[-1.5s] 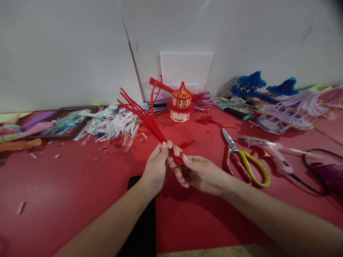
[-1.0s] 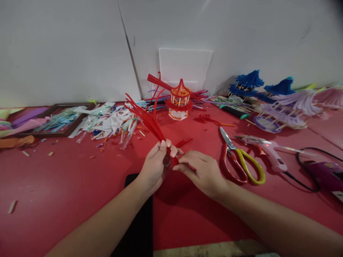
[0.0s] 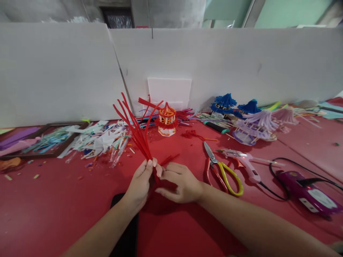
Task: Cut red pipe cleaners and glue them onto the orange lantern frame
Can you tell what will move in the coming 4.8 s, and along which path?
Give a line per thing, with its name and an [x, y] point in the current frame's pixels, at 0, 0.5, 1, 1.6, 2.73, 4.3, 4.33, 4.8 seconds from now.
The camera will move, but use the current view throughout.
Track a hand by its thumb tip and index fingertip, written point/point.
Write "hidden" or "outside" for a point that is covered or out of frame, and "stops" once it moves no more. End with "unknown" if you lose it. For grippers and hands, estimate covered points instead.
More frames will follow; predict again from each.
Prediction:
bundle of long red pipe cleaners: [142, 141] [143, 141] [141, 143] [145, 144] [158, 143] [159, 147] [159, 147] [166, 153]
scissors with red and yellow handles: [217, 163] [217, 163] [217, 163] [217, 163] [217, 163] [229, 177] [230, 177] [217, 191]
left hand: [155, 160]/[155, 169] [157, 160]/[157, 170] [155, 160]/[157, 173] [158, 167]/[162, 178] [159, 165]/[166, 166] [166, 174]/[168, 155] [166, 174]/[169, 155] [173, 185]/[177, 161]
right hand: [157, 191]/[159, 183] [157, 187]/[160, 184] [157, 186]/[160, 185] [153, 180]/[158, 193] [154, 179]/[159, 197] unknown

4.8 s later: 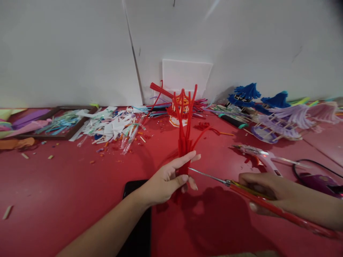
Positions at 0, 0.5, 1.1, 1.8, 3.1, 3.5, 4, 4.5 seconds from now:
bundle of long red pipe cleaners: [184, 143] [188, 149] [191, 154] [195, 155] [183, 143] [195, 142] [230, 138] [237, 132]
scissors with red and yellow handles: [236, 186] [236, 188] [236, 190] hidden [243, 177] [234, 170] stops
thick bunch of short red pipe cleaner pieces: hidden hidden hidden hidden [183, 192] [190, 192] [188, 190] [181, 143]
left hand: [192, 177]/[197, 152] [196, 185]/[203, 158] [197, 195]/[205, 168] [199, 204]/[208, 172] [197, 182]/[196, 155] [200, 193]/[209, 168] [198, 191]/[210, 176] [188, 146]/[186, 133]

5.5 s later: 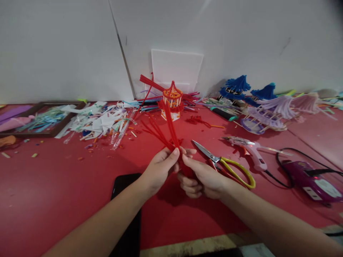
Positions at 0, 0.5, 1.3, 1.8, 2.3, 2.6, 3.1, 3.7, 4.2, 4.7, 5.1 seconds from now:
bundle of long red pipe cleaners: [171, 141] [151, 138] [142, 133] [152, 135] [165, 134] [154, 132] [161, 134] [157, 133] [140, 129] [144, 132] [144, 131]
thick bunch of short red pipe cleaner pieces: [179, 142] [179, 142] [179, 142] [179, 142] [179, 142] [179, 142] [179, 142] [179, 142] [172, 145] stops
left hand: [182, 149]/[183, 158] [153, 133]/[156, 142] [150, 133]/[153, 140] [162, 136]/[165, 145] [182, 153]/[188, 157] [176, 147]/[180, 155] [180, 150]/[183, 158] [178, 149]/[181, 155] [156, 135]/[161, 137] [161, 138]/[166, 138] [163, 138]/[167, 142]
right hand: [180, 154]/[179, 174] [177, 168]/[191, 184] [183, 126]/[181, 128] [174, 161]/[174, 173] [179, 155]/[179, 168] [178, 160]/[178, 170] [181, 171]/[179, 176] [179, 167]/[179, 168] [183, 155]/[173, 151] [178, 151]/[172, 152] [183, 145]/[176, 142]

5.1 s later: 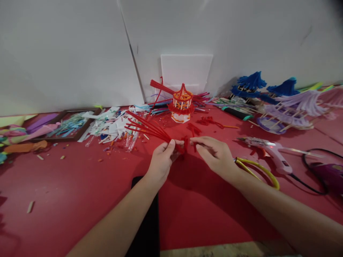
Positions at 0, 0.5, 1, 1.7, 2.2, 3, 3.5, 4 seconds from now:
bundle of long red pipe cleaners: [158, 133] [161, 132] [158, 131] [167, 128] [162, 131] [165, 132] [171, 139] [166, 134]
left hand: [177, 139]/[181, 143] [189, 149]/[188, 157] [180, 140]/[181, 142] [188, 145]/[190, 145] [185, 143]/[184, 144] [189, 149]/[192, 155] [187, 149]/[188, 144] [187, 148]/[193, 142]
right hand: [197, 146]/[190, 143] [191, 152]/[189, 151] [192, 156]/[185, 150] [191, 159]/[184, 155] [193, 157]/[183, 151] [191, 153]/[186, 169] [192, 159]/[192, 167] [193, 158]/[193, 168]

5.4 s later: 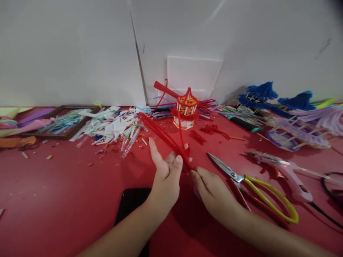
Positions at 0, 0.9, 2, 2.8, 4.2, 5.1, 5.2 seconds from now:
bundle of long red pipe cleaners: [171, 143] [177, 141] [177, 143] [177, 147] [170, 151] [190, 157] [192, 157]
left hand: [180, 155]/[159, 138] [189, 160]/[186, 148] [193, 158]/[193, 155] [193, 169]/[194, 166] [190, 164]/[188, 164] [201, 180]/[199, 200] [202, 183]/[199, 200]
right hand: [191, 172]/[196, 187] [196, 169]/[201, 183] [196, 187]/[188, 179] [196, 201]/[193, 201] [195, 183]/[194, 179] [200, 173]/[199, 182] [200, 173]/[201, 187]

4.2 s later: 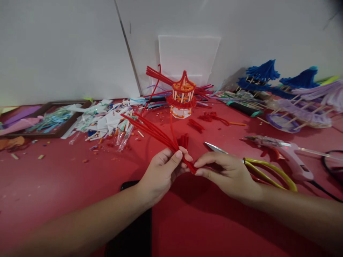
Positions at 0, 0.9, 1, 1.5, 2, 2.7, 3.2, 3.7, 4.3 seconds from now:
bundle of long red pipe cleaners: [166, 141] [187, 146] [190, 145] [210, 147] [217, 148] [206, 145] [219, 146] [196, 148] [188, 132]
left hand: [188, 152]/[186, 153] [200, 168]/[199, 187] [201, 171]/[199, 188] [201, 173]/[203, 190] [200, 179]/[193, 196] [197, 168]/[192, 188] [205, 173]/[196, 194] [192, 161]/[186, 180] [188, 153]/[189, 173]
right hand: [195, 171]/[193, 167] [199, 160]/[198, 170] [199, 161]/[200, 175] [200, 167]/[196, 174] [213, 145]/[215, 161] [205, 154]/[201, 153] [216, 135]/[222, 150] [238, 104]/[234, 117] [182, 179]/[186, 184]

